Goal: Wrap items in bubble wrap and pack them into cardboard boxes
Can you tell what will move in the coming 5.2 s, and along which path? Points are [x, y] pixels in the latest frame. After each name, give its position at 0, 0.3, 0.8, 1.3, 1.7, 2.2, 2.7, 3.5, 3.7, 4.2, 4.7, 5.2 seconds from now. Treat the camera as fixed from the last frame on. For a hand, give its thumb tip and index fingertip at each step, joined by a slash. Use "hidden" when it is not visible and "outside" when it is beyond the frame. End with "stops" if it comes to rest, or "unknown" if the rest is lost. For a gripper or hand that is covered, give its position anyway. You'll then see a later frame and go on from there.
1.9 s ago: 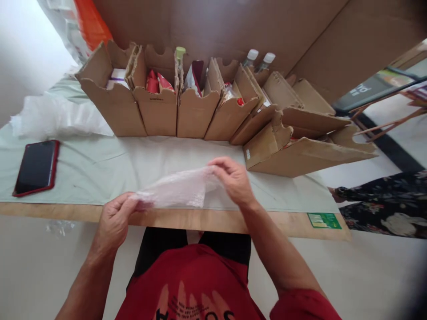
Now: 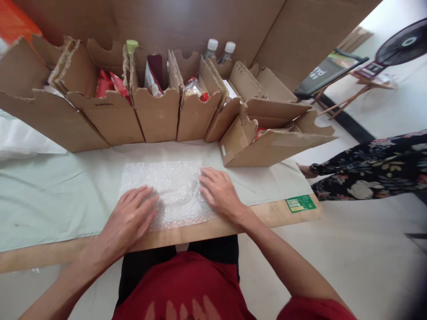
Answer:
bubble wrap sheet: [170, 193] [168, 192] [165, 198] [164, 200] [162, 200] [166, 202] [162, 200] [163, 203] [159, 202] [162, 202] [164, 207] [176, 192]
left hand: [153, 211]/[159, 199] [156, 210]/[161, 192] [156, 234]/[161, 211] [158, 238]/[159, 215] [155, 238]/[158, 219] [138, 222]/[149, 218] [120, 222]/[120, 210] [119, 212]/[108, 192] [135, 215]/[138, 203] [119, 210]/[114, 201] [119, 209]/[115, 214] [158, 159]/[160, 145]
right hand: [196, 189]/[191, 181] [202, 205]/[196, 195] [209, 214]/[201, 217] [204, 221]/[197, 224] [204, 224]/[198, 224] [214, 230]/[205, 214] [204, 199]/[201, 197] [204, 192]/[206, 183] [182, 207]/[176, 200] [205, 192]/[199, 183] [200, 205]/[201, 204] [184, 217]/[192, 187]

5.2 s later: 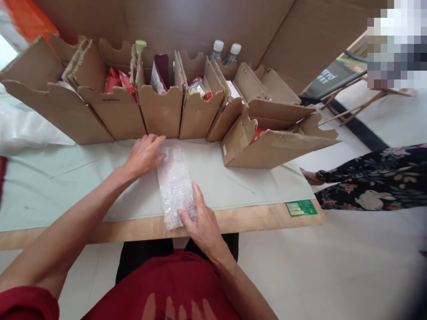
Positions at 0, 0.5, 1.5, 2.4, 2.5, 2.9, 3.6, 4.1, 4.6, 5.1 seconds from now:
bubble wrap sheet: [175, 187] [174, 186] [175, 178] [179, 180] [180, 181] [181, 187] [175, 191] [174, 199] [207, 222] [248, 205]
left hand: [159, 153]/[162, 141] [163, 218]/[174, 210] [162, 198]/[161, 185] [167, 191]/[167, 186] [167, 195]/[164, 186] [169, 195]/[170, 190] [170, 191]/[167, 183] [176, 211]/[178, 201] [205, 224]/[212, 220] [242, 204]/[247, 208]
right hand: [182, 210]/[191, 182] [188, 208]/[189, 191] [184, 213]/[173, 205] [185, 205]/[179, 199] [185, 201]/[179, 197] [188, 202]/[184, 194] [180, 202]/[178, 189] [182, 209]/[178, 201] [218, 225]/[209, 212] [260, 220]/[256, 183]

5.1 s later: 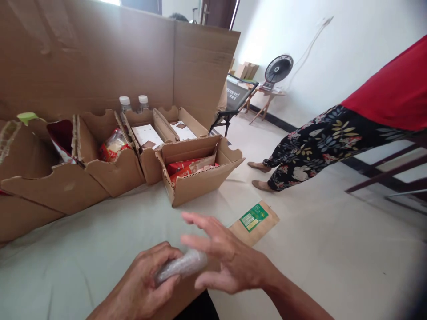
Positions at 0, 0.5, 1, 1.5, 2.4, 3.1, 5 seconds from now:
bubble wrap sheet: [181, 266] [240, 191] [202, 163] hidden hidden hidden hidden
bubble wrap sheet: hidden hidden hidden hidden hidden outside [2, 298]
left hand: [173, 270]/[181, 271] [177, 201]/[176, 175] [176, 196]/[187, 194] [176, 196]/[187, 191] [130, 294]/[137, 261] outside [97, 252]/[80, 221]
right hand: [192, 286]/[177, 239] [256, 184]/[252, 177] [215, 156]/[212, 160] [183, 183]/[182, 186] unknown

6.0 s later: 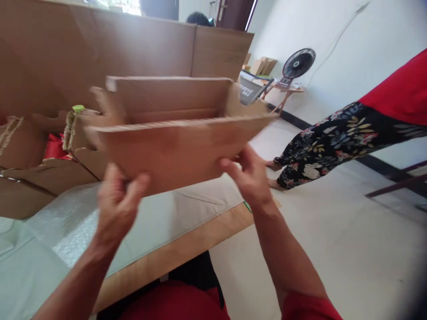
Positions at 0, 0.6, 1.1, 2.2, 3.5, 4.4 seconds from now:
cardboard box with red snack packets: [179, 138] [189, 157] [235, 163] [223, 128] [217, 117] [217, 117]
cardboard box with white carton: [194, 113] [194, 113] [194, 113] [194, 113] [225, 176] [198, 156]
left hand: [153, 168]/[145, 161] [178, 199]/[167, 179] [231, 214]/[237, 190] [212, 208]/[218, 201] [195, 190]/[179, 170] [177, 213]/[175, 191]
right hand: [223, 155]/[224, 143] [236, 153]/[222, 150] [258, 161]/[243, 156] [230, 144]/[228, 139] [249, 202]/[246, 180] [220, 179]/[220, 179]

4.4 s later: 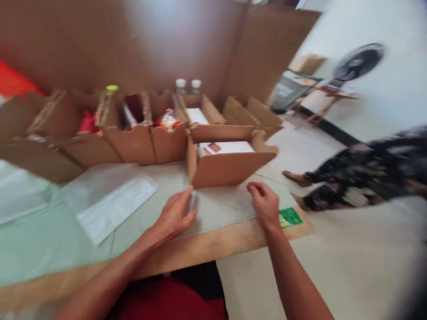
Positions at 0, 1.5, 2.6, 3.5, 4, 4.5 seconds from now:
bubble wrap sheet: [110, 200] [151, 225] [142, 214] stops
left hand: [190, 212]/[192, 188] [104, 231]/[106, 232] [113, 241]/[100, 221] [111, 251]/[118, 240] [118, 233]/[122, 226] [118, 230]/[124, 222]
right hand: [245, 185]/[244, 185] [172, 217]/[171, 207] [149, 192]/[147, 176] [134, 244]/[130, 239] [140, 248]/[131, 242] [142, 228]/[137, 222]

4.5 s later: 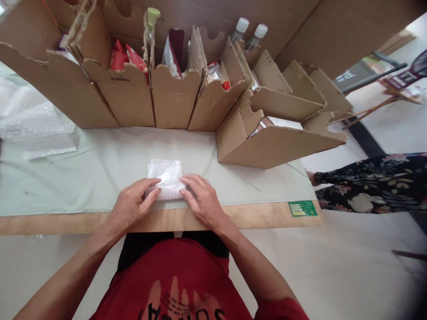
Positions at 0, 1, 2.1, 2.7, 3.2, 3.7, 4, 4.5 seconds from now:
bubble wrap sheet: [166, 180] [192, 212] [279, 119] [262, 125] [259, 122] [257, 125] [256, 129] [270, 123]
left hand: [157, 188]/[160, 182] [195, 209]/[188, 200] [259, 138]/[256, 138] [251, 141]/[254, 138] [243, 136]/[250, 139] [244, 135]/[250, 139] [245, 135]/[251, 140] [244, 140]/[265, 108]
right hand: [181, 192]/[175, 185] [205, 226]/[200, 195] [285, 116]/[282, 120] [255, 115]/[253, 121] [261, 122]/[262, 125] [254, 127]/[252, 126] unknown

